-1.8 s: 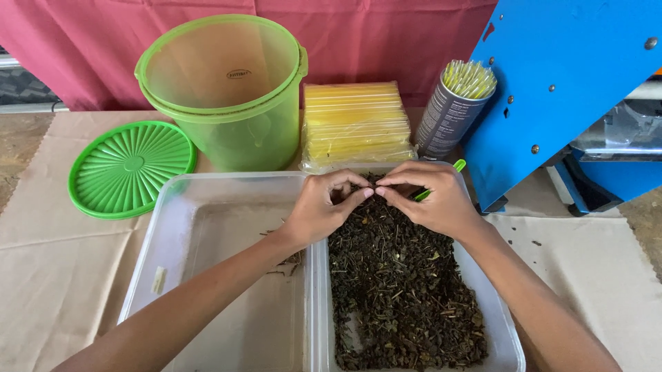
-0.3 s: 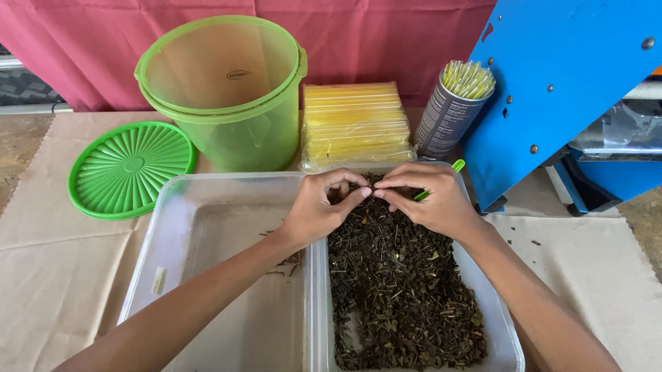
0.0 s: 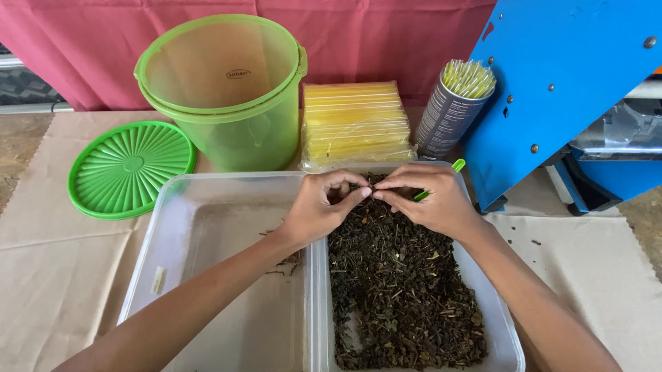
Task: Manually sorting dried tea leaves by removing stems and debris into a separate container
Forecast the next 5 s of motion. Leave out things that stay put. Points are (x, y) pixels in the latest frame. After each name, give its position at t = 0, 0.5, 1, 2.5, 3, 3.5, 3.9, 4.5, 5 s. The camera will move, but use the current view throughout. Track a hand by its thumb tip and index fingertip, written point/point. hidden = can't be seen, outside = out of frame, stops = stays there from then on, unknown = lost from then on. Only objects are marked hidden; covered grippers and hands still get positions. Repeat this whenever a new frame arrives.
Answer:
left hand: (365, 190)/(371, 187) (366, 193)/(371, 190) (366, 193)/(370, 190) (365, 190)/(370, 186) (358, 177)/(365, 182) (364, 185)/(369, 185) (365, 189)/(371, 187) stops
right hand: (376, 191)/(376, 190) (377, 196)/(364, 181) (378, 193)/(368, 186) (377, 195)/(368, 180) (380, 200)/(378, 194) (388, 173)/(381, 165) (383, 183)/(378, 180) (378, 189)/(371, 182) (378, 191)/(376, 190)

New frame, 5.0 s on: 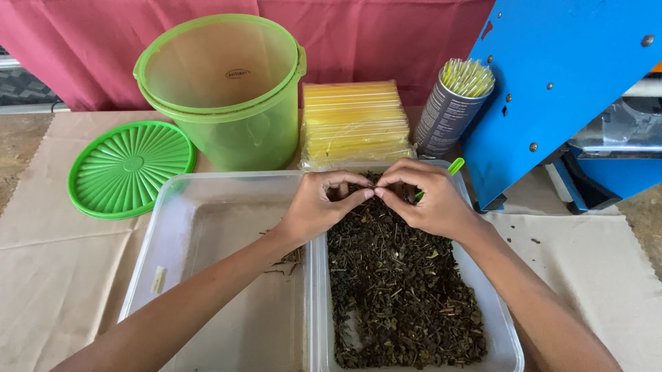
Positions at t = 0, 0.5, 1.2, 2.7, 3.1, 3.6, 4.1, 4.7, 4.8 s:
left hand: (368, 192)/(371, 183) (368, 190)/(374, 186) (359, 186)/(363, 176) (290, 208)/(295, 195) (332, 197)/(337, 189) (365, 195)/(378, 191) (354, 184)/(368, 187) (365, 187)/(369, 185) (363, 181)/(367, 180)
right hand: (378, 190)/(376, 189) (377, 192)/(374, 194) (369, 184)/(366, 183) (301, 199)/(292, 192) (332, 190)/(324, 184) (392, 203)/(385, 199) (388, 204)/(380, 202) (376, 191)/(370, 181) (377, 181)/(368, 173)

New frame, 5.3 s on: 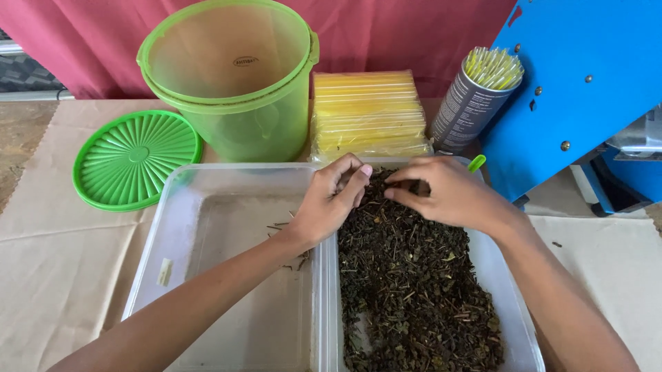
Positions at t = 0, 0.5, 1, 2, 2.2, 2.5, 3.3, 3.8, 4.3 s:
small green plastic scoop: (474, 165) (474, 165) (458, 194) (443, 199) (447, 203) (428, 219) (401, 244) (382, 246) (423, 201)
left hand: (365, 169)/(370, 186) (370, 172)/(373, 178) (380, 180)/(377, 180) (381, 182)/(380, 182) (382, 183)/(380, 183) (376, 181)/(376, 183) (375, 176)/(372, 176) (368, 166)/(364, 189) (375, 181)/(377, 176)
right hand: (387, 190)/(385, 184) (399, 197)/(393, 195) (484, 198)/(455, 180) (454, 196)/(455, 199) (454, 197)/(443, 178) (423, 235)/(415, 232) (407, 245)/(378, 229) (386, 245)/(367, 244) (430, 197)/(415, 196)

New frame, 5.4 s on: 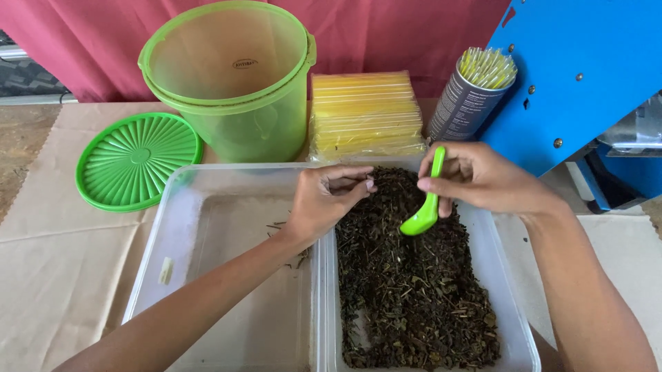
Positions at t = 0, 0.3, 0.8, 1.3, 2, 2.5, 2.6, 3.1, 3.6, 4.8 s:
small green plastic scoop: (429, 200) (437, 180) (448, 163) (450, 190) (426, 192) (435, 169) (442, 160) (407, 161) (408, 177) (405, 274)
left hand: (374, 186)/(375, 169) (370, 181)/(374, 167) (365, 185)/(371, 161) (372, 183)/(374, 172) (372, 185)/(376, 174) (372, 181)/(374, 172) (369, 180)/(373, 170) (367, 177)/(371, 165) (364, 175)/(372, 163) (368, 179)/(372, 167)
right hand: (420, 188)/(420, 185) (428, 167)/(419, 139) (448, 157)/(439, 106) (441, 178)/(433, 171) (420, 173)/(417, 172) (430, 157)/(425, 124) (439, 149)/(433, 127) (417, 169)/(406, 154) (404, 186)/(403, 191) (407, 275)/(399, 273)

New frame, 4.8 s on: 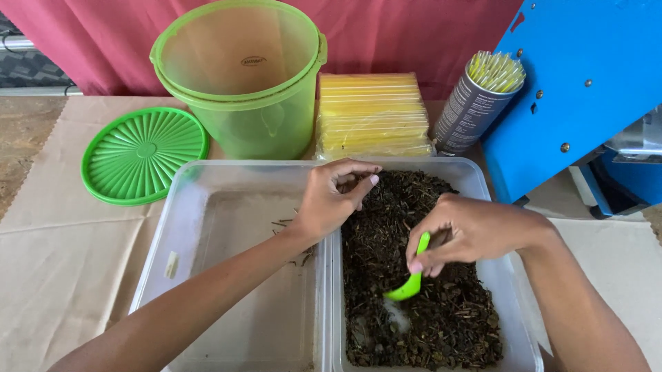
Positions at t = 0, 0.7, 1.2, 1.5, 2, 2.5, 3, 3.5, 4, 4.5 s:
small green plastic scoop: (414, 274) (430, 197) (480, 174) (458, 178) (448, 173) (448, 162) stops
right hand: (414, 275)/(406, 273) (435, 184)/(429, 188) (470, 159)/(469, 149) (453, 162)/(458, 170) (443, 167)/(444, 137) (450, 232)/(441, 221) (451, 227)/(454, 234) (422, 230)/(410, 210) (420, 217)/(414, 209) (415, 203)/(402, 190)

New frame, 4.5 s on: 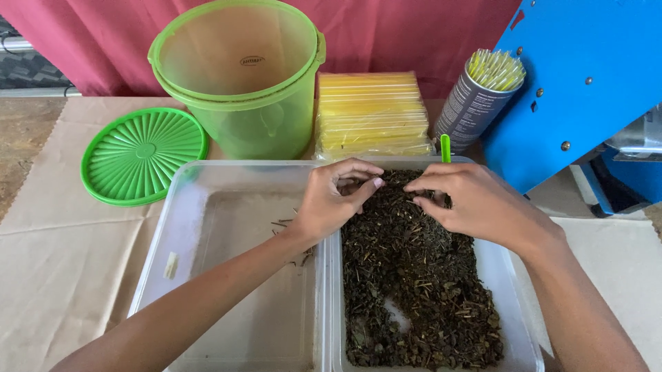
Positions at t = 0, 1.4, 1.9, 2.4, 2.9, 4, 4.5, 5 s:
pale tan tea stem: hidden hidden hidden hidden hidden (401, 192) (399, 190) (379, 163)
left hand: (383, 185)/(384, 172) (386, 192)/(393, 184) (391, 190)/(391, 184) (389, 188)/(390, 183) (388, 188)/(388, 184) (387, 195)/(395, 185) (387, 193)/(395, 185) (369, 170)/(374, 167)
right hand: (415, 203)/(402, 190) (399, 188)/(391, 190) (414, 237)/(417, 210) (424, 202)/(419, 189) (419, 195)/(411, 181) (406, 197)/(395, 192) (401, 200)/(394, 186) (407, 204)/(400, 198)

